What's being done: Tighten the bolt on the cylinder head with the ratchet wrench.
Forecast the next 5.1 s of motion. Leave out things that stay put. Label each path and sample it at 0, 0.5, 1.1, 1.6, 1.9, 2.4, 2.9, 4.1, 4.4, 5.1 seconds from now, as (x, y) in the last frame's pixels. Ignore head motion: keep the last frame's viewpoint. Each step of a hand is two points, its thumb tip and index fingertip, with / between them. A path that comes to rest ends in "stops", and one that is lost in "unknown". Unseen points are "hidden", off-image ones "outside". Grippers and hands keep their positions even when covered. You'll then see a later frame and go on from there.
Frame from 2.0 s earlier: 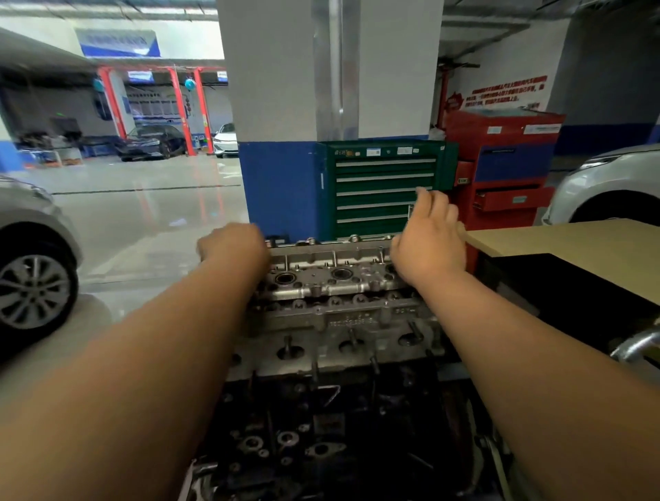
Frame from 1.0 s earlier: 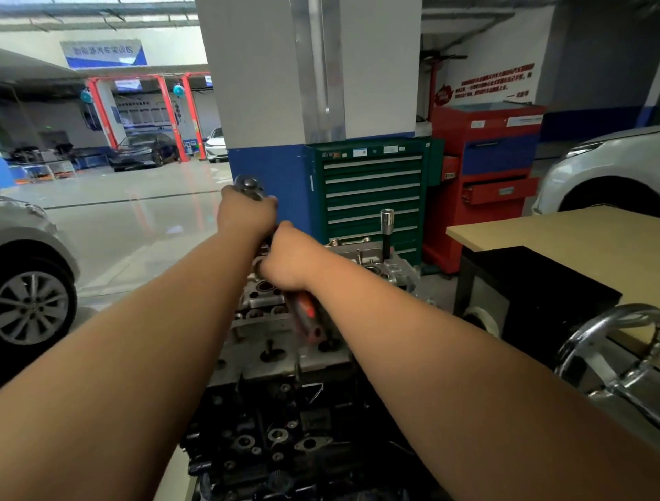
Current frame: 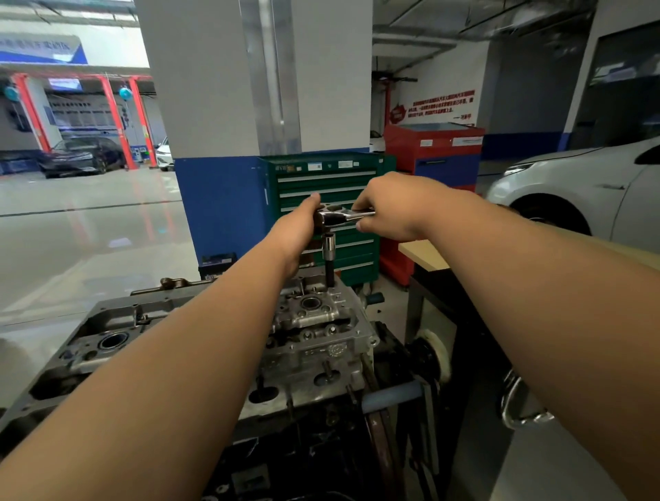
ratchet wrench with red and black handle: (384, 215) (387, 225) (386, 214) (384, 213) (381, 214) (382, 215) (404, 252) (380, 220) (409, 243) (404, 223)
left hand: (318, 196)/(330, 217) (328, 214)/(339, 225) (327, 215)/(336, 218) (316, 206)/(346, 245) (309, 205)/(343, 238) (321, 215)/(343, 237) (334, 245)/(339, 249) (337, 249)/(338, 250) (328, 247)/(333, 253) (330, 246)/(334, 251)
right hand: (353, 219)/(350, 217) (361, 231)/(357, 231) (370, 217)/(363, 216) (338, 236)/(316, 203) (338, 234)/(325, 215) (342, 240)/(327, 214) (356, 242)/(351, 240) (361, 229)/(356, 223) (350, 230)/(352, 238) (351, 242)/(348, 234)

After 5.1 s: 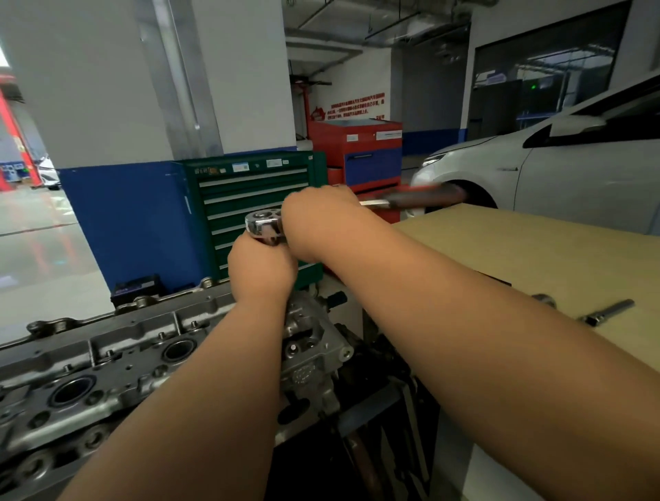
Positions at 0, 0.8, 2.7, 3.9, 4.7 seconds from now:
ratchet wrench with red and black handle: (359, 207) (324, 207) (322, 211) (365, 234) (376, 234)
left hand: (274, 245)/(280, 250) (288, 245)/(286, 247) (280, 243)/(283, 255) (277, 243)/(276, 248) (274, 249)/(281, 258)
right hand: (300, 236)/(295, 227) (298, 224)/(292, 217) (250, 205)/(283, 225) (233, 235)/(290, 236) (241, 243)/(303, 233)

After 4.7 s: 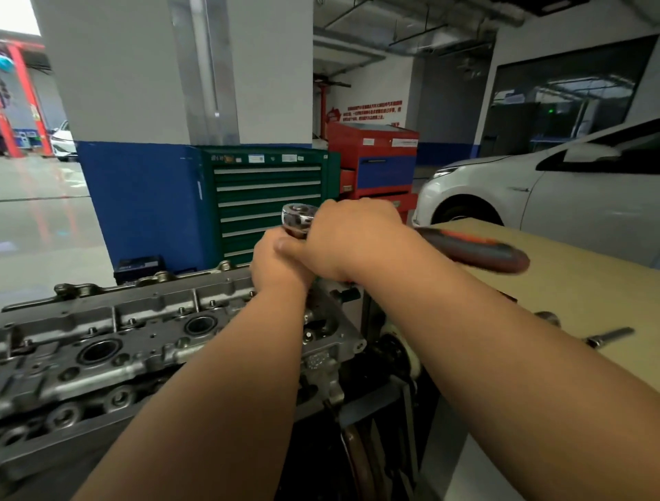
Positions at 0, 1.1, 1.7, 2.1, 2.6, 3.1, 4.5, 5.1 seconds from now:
ratchet wrench with red and black handle: (397, 236) (352, 212) (397, 223) (363, 203) (392, 222) (388, 253) (380, 222) (365, 205)
left hand: (294, 241)/(300, 249) (301, 232)/(305, 245) (289, 234)/(294, 240) (295, 236)/(300, 245) (290, 235)/(301, 244) (289, 228)/(296, 229) (298, 234)/(303, 243) (294, 236)/(301, 240)
right hand: (267, 230)/(326, 227) (309, 172)/(317, 200) (274, 209)/(325, 228) (269, 208)/(314, 222) (265, 217)/(318, 230) (260, 234)/(318, 228) (283, 222)/(322, 221) (273, 213)/(312, 224)

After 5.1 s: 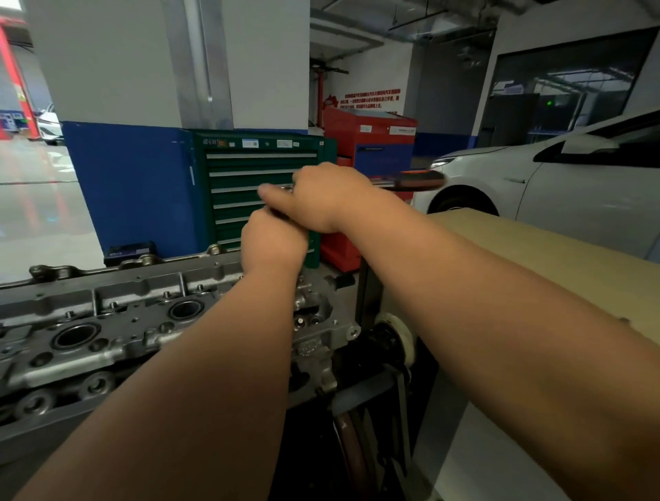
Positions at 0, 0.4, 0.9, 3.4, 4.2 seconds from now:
ratchet wrench with red and black handle: (361, 187) (359, 185) (395, 223) (338, 194) (353, 197)
right hand: (264, 192)/(305, 206) (260, 197)/(301, 203) (265, 212)/(295, 209) (272, 201)/(304, 204) (337, 204)/(328, 203)

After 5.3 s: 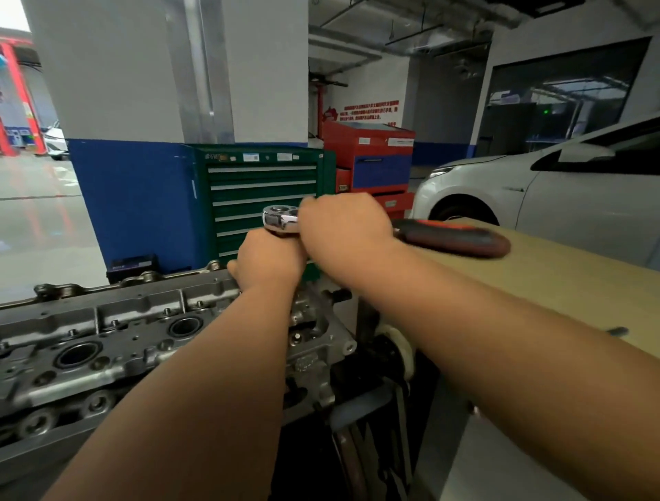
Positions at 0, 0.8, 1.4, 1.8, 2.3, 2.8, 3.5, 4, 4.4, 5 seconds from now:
ratchet wrench with red and black handle: (382, 229) (383, 227) (384, 236) (376, 249) (356, 210) (374, 218) (372, 210) (357, 242) (367, 230) (356, 244)
right hand: (316, 224)/(314, 221) (315, 226)/(311, 225) (311, 248)/(314, 239) (304, 240)/(305, 242) (328, 226)/(319, 219) (354, 221)/(351, 216) (389, 233)/(385, 231) (341, 258)/(345, 249) (341, 237)/(343, 238) (331, 250)/(333, 240)

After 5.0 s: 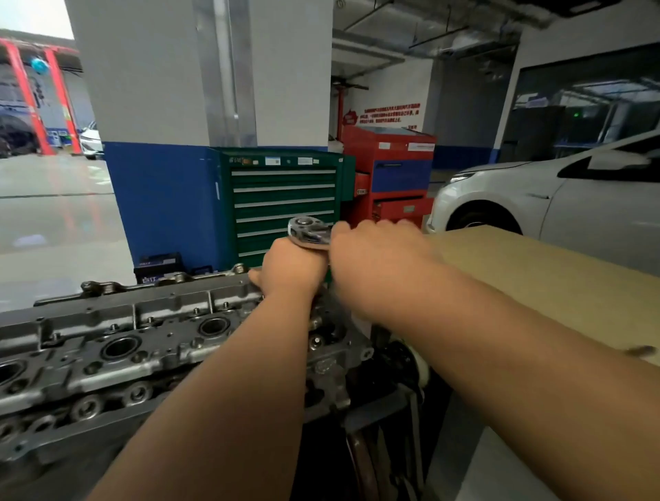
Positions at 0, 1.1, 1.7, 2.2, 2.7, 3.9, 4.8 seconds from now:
ratchet wrench with red and black handle: (376, 253) (372, 225) (369, 223) (404, 249) (384, 229) (287, 194) (85, 233)
long chrome and black socket bit: hidden hidden hidden hidden hidden (188, 259) outside
left hand: (310, 242)/(313, 259) (313, 239)/(316, 256) (319, 237)/(318, 254) (318, 240)/(319, 256) (324, 233)/(322, 254) (75, 293)/(83, 300) outside
right hand: (352, 257)/(354, 248) (358, 229)/(356, 220) (359, 226)/(354, 217) (357, 249)/(358, 239) (338, 248)/(348, 219) (163, 184)/(228, 207) outside

